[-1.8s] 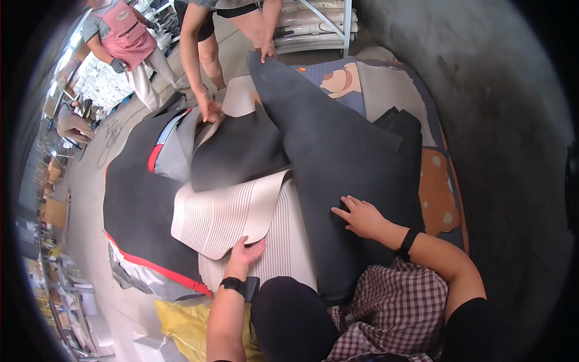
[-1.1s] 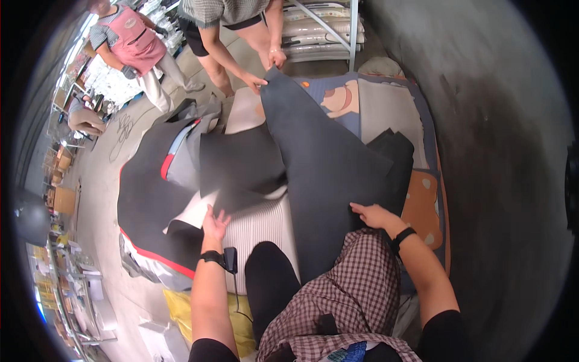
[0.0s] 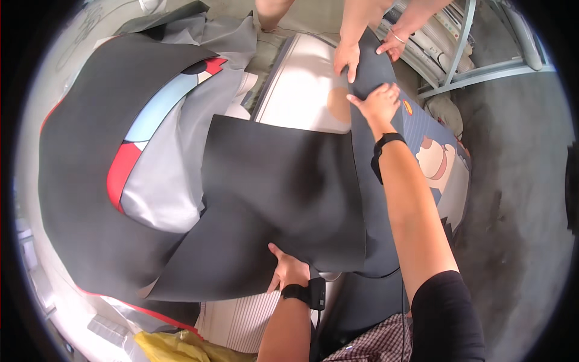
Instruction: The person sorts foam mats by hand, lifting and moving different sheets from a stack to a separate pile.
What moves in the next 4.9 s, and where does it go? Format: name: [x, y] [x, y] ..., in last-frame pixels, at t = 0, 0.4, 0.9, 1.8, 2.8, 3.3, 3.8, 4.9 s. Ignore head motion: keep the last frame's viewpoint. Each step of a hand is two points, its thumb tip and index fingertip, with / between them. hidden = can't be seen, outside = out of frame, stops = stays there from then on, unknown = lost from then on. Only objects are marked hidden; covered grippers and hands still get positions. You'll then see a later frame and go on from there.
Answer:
bunch of dark gray foam mats: [375, 149] [387, 155] [433, 192] [442, 193] [458, 177] [458, 146] [454, 139] [433, 206]
beige striped mat with black backing: [267, 213] [269, 214] [266, 220] [366, 284] [376, 257] [426, 231] [456, 219] [497, 204]
left hand: [308, 270]/[294, 271] [307, 271]/[285, 266] [266, 264]/[267, 269] [400, 164]/[393, 153] [339, 278]/[339, 278] [277, 118]/[264, 138] [368, 119]/[348, 112] [391, 256]/[411, 243]
right hand: [351, 96]/[390, 80] [388, 93]/[396, 101] [455, 206]/[453, 202] [444, 209]/[439, 213] [429, 229]/[436, 225] [419, 252]/[421, 255] [407, 257]/[409, 255] [460, 185]/[444, 183]

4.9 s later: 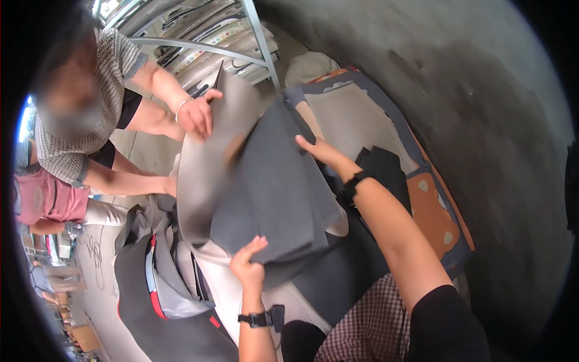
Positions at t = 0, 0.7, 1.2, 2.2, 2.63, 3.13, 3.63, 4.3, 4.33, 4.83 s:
bunch of dark gray foam mats: [276, 190] [274, 194] [268, 193] [276, 221] [280, 226] [282, 238] [280, 236] [279, 221] [279, 218] [274, 201]
left hand: [255, 261]/[264, 240] [253, 261]/[238, 217] [278, 214]/[263, 189] [271, 319]/[270, 319] [276, 328]/[276, 332] [280, 323]/[280, 328] [278, 321]/[280, 324] [272, 322]/[274, 321] [272, 323]/[274, 321] [217, 304]/[219, 304]
right hand: [302, 133]/[309, 140] [294, 163]/[299, 160] [292, 184]/[297, 181] [305, 234]/[301, 235] [302, 261]/[297, 260] unknown

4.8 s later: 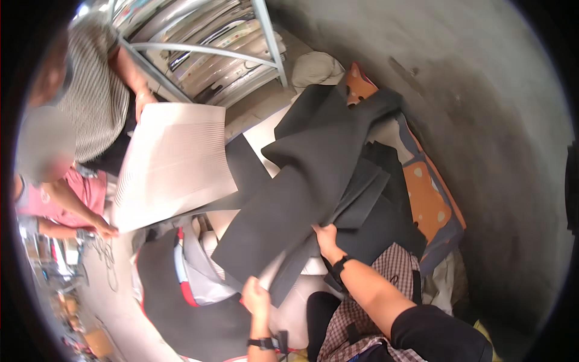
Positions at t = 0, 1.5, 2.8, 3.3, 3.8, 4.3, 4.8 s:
bunch of dark gray foam mats: [299, 190] [296, 212] [292, 190] [289, 189] [293, 183] [285, 194] [295, 204]
beige striped mat with orange circle: [267, 140] [267, 140] [267, 140] [267, 140] [267, 140] [267, 140] [236, 173]
left hand: [255, 282]/[256, 282] [241, 229]/[220, 225] [293, 229]/[274, 220] [302, 222]/[282, 213] [302, 230]/[290, 218] [297, 238]/[285, 226] [239, 205]/[224, 191]
right hand: [313, 219]/[314, 222] [312, 207]/[314, 212] [361, 248]/[369, 227] [362, 248]/[371, 226] [324, 165]/[345, 143] [300, 159]/[317, 154] [322, 206]/[329, 199]

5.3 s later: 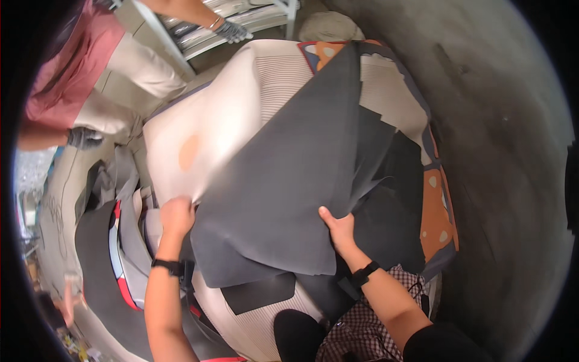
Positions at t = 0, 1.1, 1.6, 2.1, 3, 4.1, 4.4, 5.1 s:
bunch of dark gray foam mats: [289, 181] [270, 169] [267, 183] [282, 166] [296, 227] [278, 221] stops
beige striped mat with orange circle: [217, 131] [142, 153] [142, 153] [142, 153] hidden hidden hidden hidden
beige mat with arch pattern: [253, 326] [253, 326] [253, 326] [265, 319] [294, 359] hidden hidden hidden
beige mat with arch pattern: hidden hidden hidden hidden [257, 340] [270, 331] [264, 322] [288, 277]
beige mat with straight stripes: hidden hidden hidden hidden hidden outside outside [267, 357]
left hand: [190, 201]/[184, 204] [299, 254]/[277, 231] [293, 293]/[285, 278] [274, 330]/[250, 332] [330, 340]/[315, 327] [279, 349]/[277, 349] [316, 335]/[315, 335] [278, 337]/[266, 338]
right hand: [320, 206]/[326, 199] [298, 194]/[306, 189] [305, 176]/[313, 174] [331, 198]/[342, 173] [335, 271]/[315, 269] [313, 330]/[317, 321] [303, 330]/[303, 319] [320, 283]/[311, 264]

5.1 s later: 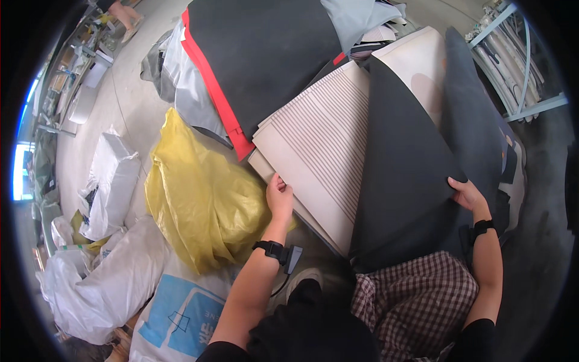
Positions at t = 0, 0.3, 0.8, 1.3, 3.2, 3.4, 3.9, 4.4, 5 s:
beige mat with arch pattern: [407, 158] [406, 161] [408, 162] [426, 168] hidden hidden hidden hidden hidden
beige mat with straight stripes: [317, 149] [317, 148] [323, 147] [329, 146] hidden hidden hidden hidden hidden
beige mat with arch pattern: hidden hidden hidden hidden [342, 154] [347, 151] [381, 106] [386, 119] [389, 129]
left hand: [289, 184]/[276, 171] [292, 184]/[275, 172] [292, 175]/[288, 181] [286, 175]/[283, 176] [318, 205]/[317, 206] [309, 155]/[310, 155] [330, 53]/[340, 60] [332, 79]/[334, 95] [369, 147]/[358, 146]
right hand: [450, 175]/[444, 167] [451, 178]/[444, 169] [465, 185]/[457, 175] [473, 197]/[465, 190] [390, 241]/[398, 234] [394, 240]/[397, 235] [396, 242]/[392, 234] [423, 209]/[449, 173] [432, 213]/[456, 174]

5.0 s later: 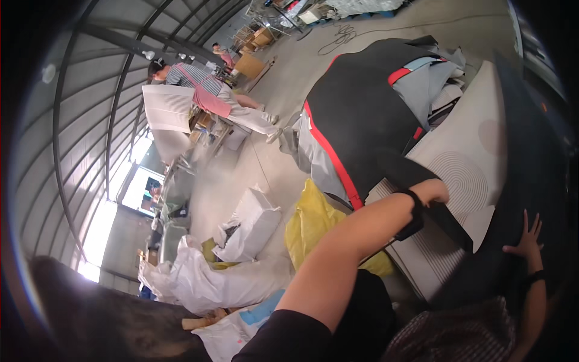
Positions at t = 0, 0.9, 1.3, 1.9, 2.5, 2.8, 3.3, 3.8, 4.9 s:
left hand: [442, 200]/[436, 201] [434, 212]/[430, 216] [432, 206]/[428, 209] stops

